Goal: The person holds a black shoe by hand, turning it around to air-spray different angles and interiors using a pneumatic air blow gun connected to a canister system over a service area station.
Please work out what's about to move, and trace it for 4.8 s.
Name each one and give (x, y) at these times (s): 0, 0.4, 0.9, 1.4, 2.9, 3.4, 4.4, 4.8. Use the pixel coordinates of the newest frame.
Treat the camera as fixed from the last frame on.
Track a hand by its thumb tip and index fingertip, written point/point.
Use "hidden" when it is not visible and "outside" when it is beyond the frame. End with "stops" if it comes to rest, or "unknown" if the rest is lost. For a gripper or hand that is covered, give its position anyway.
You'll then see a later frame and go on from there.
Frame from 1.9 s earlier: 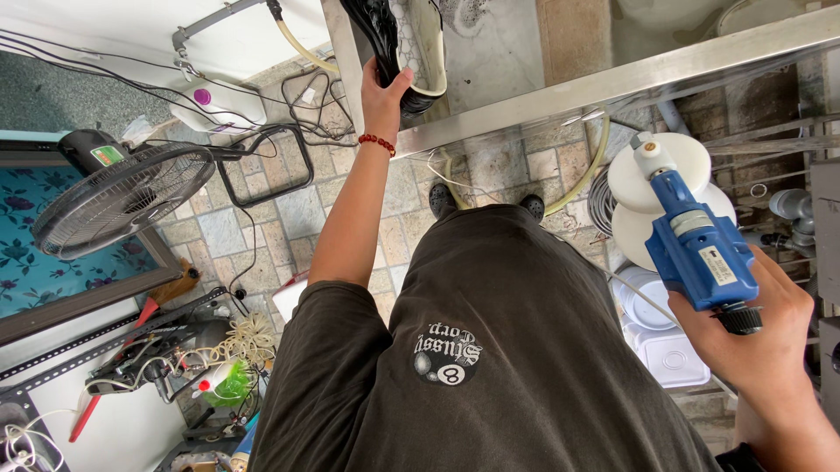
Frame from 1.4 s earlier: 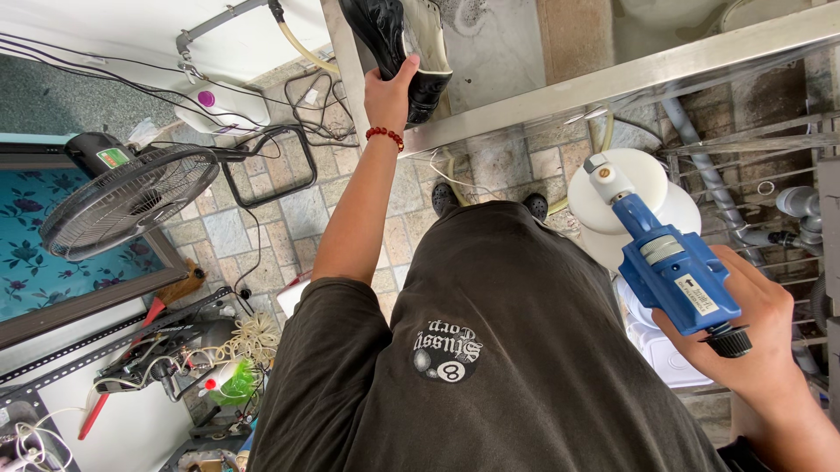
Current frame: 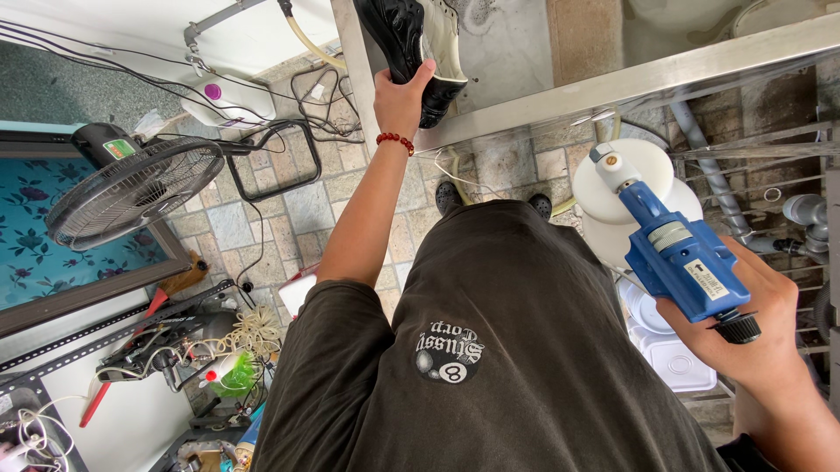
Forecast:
black leather sneaker: (415, 49) (412, 47) (411, 47) (412, 47) (436, 49) (487, 99) (490, 115) (469, 93)
blue spray gun with white canister: (663, 236) (680, 237) (684, 233) (680, 231) (703, 228) (689, 256) (707, 264) (714, 264)
left hand: (431, 62)/(400, 74) (430, 63)/(397, 74) (430, 65)/(398, 72) (430, 66)/(398, 72) (420, 106)/(409, 60) (454, 211)/(455, 140) (462, 245)/(451, 156) (458, 224)/(440, 143)
right hand: (664, 300)/(677, 258) (674, 303)/(690, 257) (677, 301)/(691, 257) (674, 298)/(689, 256) (678, 287)/(693, 282) (663, 308)/(681, 297) (670, 313)/(691, 299) (674, 313)/(696, 297)

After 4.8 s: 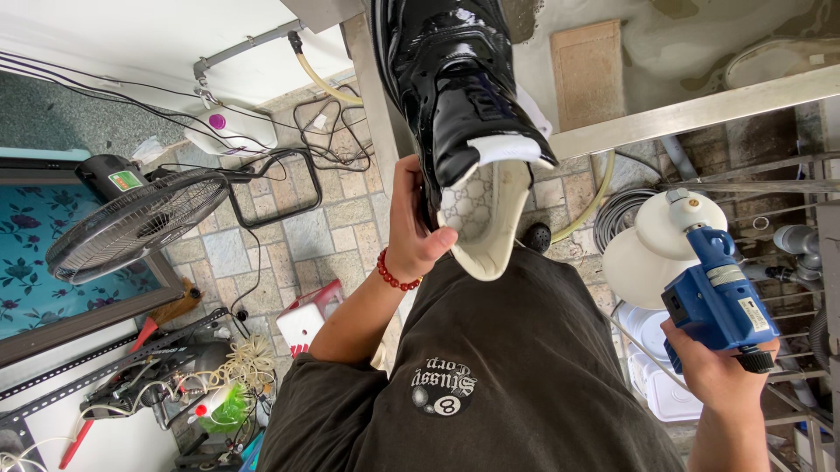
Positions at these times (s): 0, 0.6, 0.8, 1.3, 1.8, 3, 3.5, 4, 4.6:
black leather sneaker: (462, 111) (404, 68) (392, 64) (381, 55) (378, 57) (369, 48) (370, 50) (384, 55) (396, 62)
blue spray gun with white canister: (702, 275) (670, 304) (666, 290) (655, 342) (681, 344) (699, 331) (701, 325) (703, 317) (697, 314)
left hand: (452, 234)/(436, 158) (426, 126)/(385, 95) (418, 115)/(373, 86) (405, 103)/(355, 71) (403, 98)/(351, 67) (402, 98)/(354, 64) (403, 96)/(358, 65) (401, 97)/(355, 70) (402, 94)/(353, 63)
right hand: (666, 323)/(686, 308) (654, 361)/(670, 339) (653, 354)/(672, 331) (655, 406)/(669, 349) (677, 411)/(688, 366) (683, 390)/(686, 355) (684, 396)/(677, 370) (686, 383)/(685, 354) (687, 378)/(696, 347)

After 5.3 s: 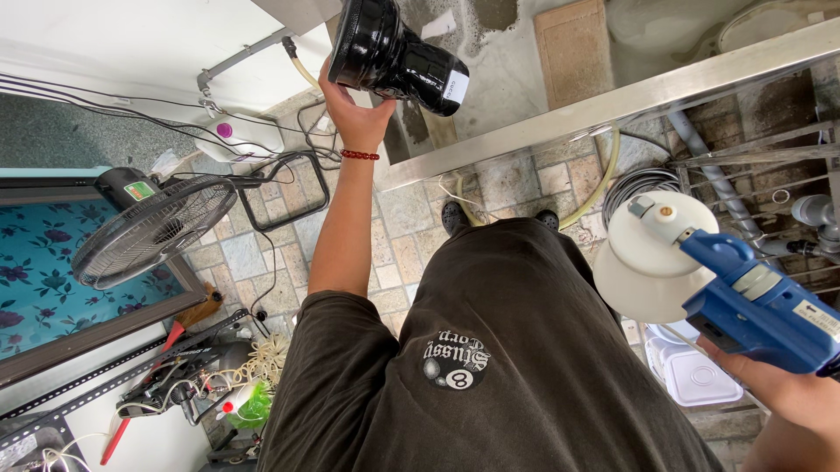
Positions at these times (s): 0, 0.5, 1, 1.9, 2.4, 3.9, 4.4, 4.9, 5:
black leather sneaker: (391, 58) (390, 58) (389, 58) (394, 61) (395, 63) (394, 105) (390, 115) (368, 137) (364, 137)
blue spray gun with white canister: (724, 283) (721, 289) (723, 277) (711, 280) (710, 277) (694, 254) (691, 260) (693, 268) (695, 272)
left hand: (394, 89)/(338, 53) (392, 91)/(336, 54) (394, 93)/(335, 55) (398, 89)/(337, 52) (397, 91)/(338, 54) (390, 91)/(330, 90) (383, 96)/(321, 98) (400, 127)/(340, 123) (402, 131)/(342, 126)
right hand: (711, 352)/(719, 318) (714, 355)/(718, 315) (706, 351)/(709, 328) (710, 349)/(710, 319) (704, 318)/(689, 316) (680, 317)/(702, 289) (678, 323)/(697, 295) (676, 327)/(697, 293) (676, 330)/(700, 293)

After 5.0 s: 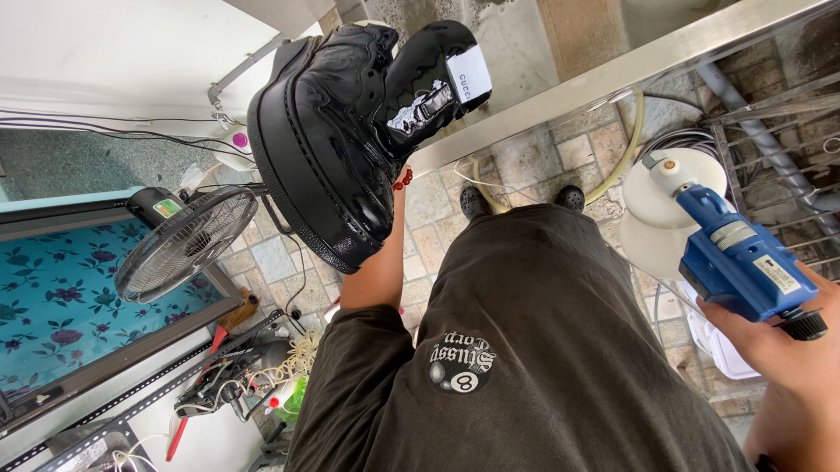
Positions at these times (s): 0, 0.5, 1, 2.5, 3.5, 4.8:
black leather sneaker: (349, 131) (363, 137) (370, 131) (341, 62) (342, 73) (332, 46)
blue spray gun with white canister: (718, 239) (720, 240) (722, 238) (745, 302) (742, 279) (750, 260)
left hand: (388, 120)/(325, 122) (392, 125)/(330, 122) (390, 124)/(331, 115) (337, 57)/(274, 61) (343, 62)/(273, 72) (390, 92)/(339, 73)
right hand: (700, 302)/(725, 261) (697, 305)/(717, 266) (696, 299)/(715, 263) (725, 349)/(729, 311) (735, 327)/(725, 305) (717, 319)/(721, 309)

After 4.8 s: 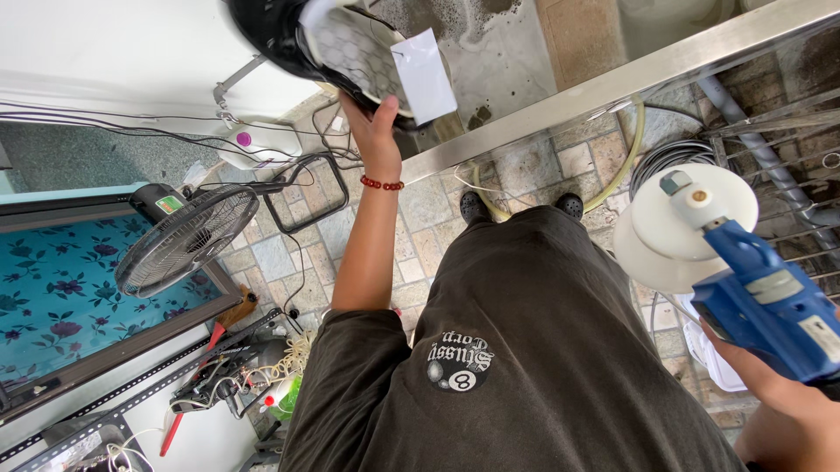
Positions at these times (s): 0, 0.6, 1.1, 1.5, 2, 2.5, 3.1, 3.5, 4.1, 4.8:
black leather sneaker: (335, 50) (415, 90) (411, 91) (410, 92) (412, 90) (415, 89) (425, 84) (432, 87) (424, 77) (424, 77)
blue spray gun with white canister: (742, 275) (689, 278) (690, 276) (672, 268) (668, 261) (661, 249) (646, 236) (647, 223) (665, 234) (662, 219)
left hand: (391, 97)/(341, 76) (412, 105)/(398, 101) (409, 102)/(403, 98) (413, 103)/(398, 99) (415, 103)/(390, 99) (421, 103)/(386, 108) (430, 99)/(400, 92) (434, 97)/(402, 98) (426, 91)/(408, 85) (426, 94)/(408, 83)
right hand: (708, 332)/(712, 322) (683, 338)/(698, 292) (687, 333)/(705, 285) (677, 330)/(691, 282) (677, 319)/(689, 277) (669, 307)/(681, 271) (657, 302)/(672, 253) (652, 285)/(658, 260) (668, 292)/(671, 264) (665, 283)/(673, 253)

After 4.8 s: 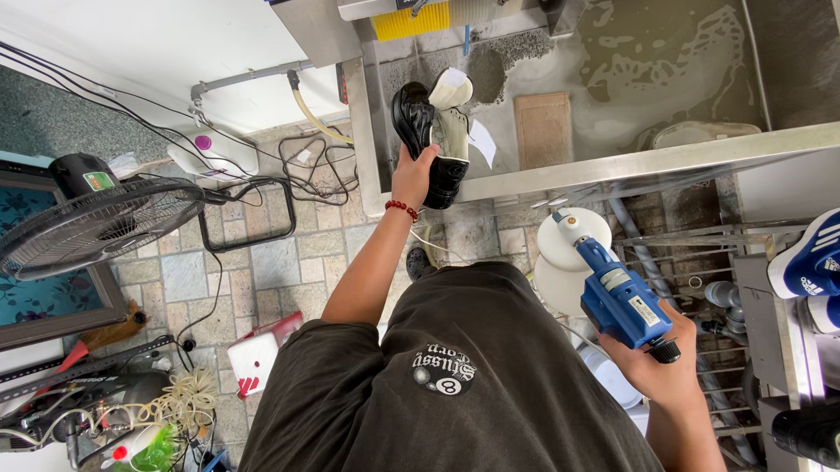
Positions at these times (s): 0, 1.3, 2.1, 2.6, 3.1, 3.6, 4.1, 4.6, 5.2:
blue spray gun with white canister: (606, 282) (606, 285) (610, 272) (585, 287) (583, 287) (586, 284) (587, 282) stops
left hand: (433, 147)/(415, 137) (432, 149)/(403, 136) (429, 145)/(394, 137) (429, 147)/(395, 140) (430, 150)/(389, 145) stops
right hand: (604, 334)/(612, 310) (604, 338)/(609, 306) (607, 326)/(624, 300) (593, 341)/(606, 308) (591, 339)/(601, 304) (588, 338)/(599, 305) (589, 335)/(598, 303) stops

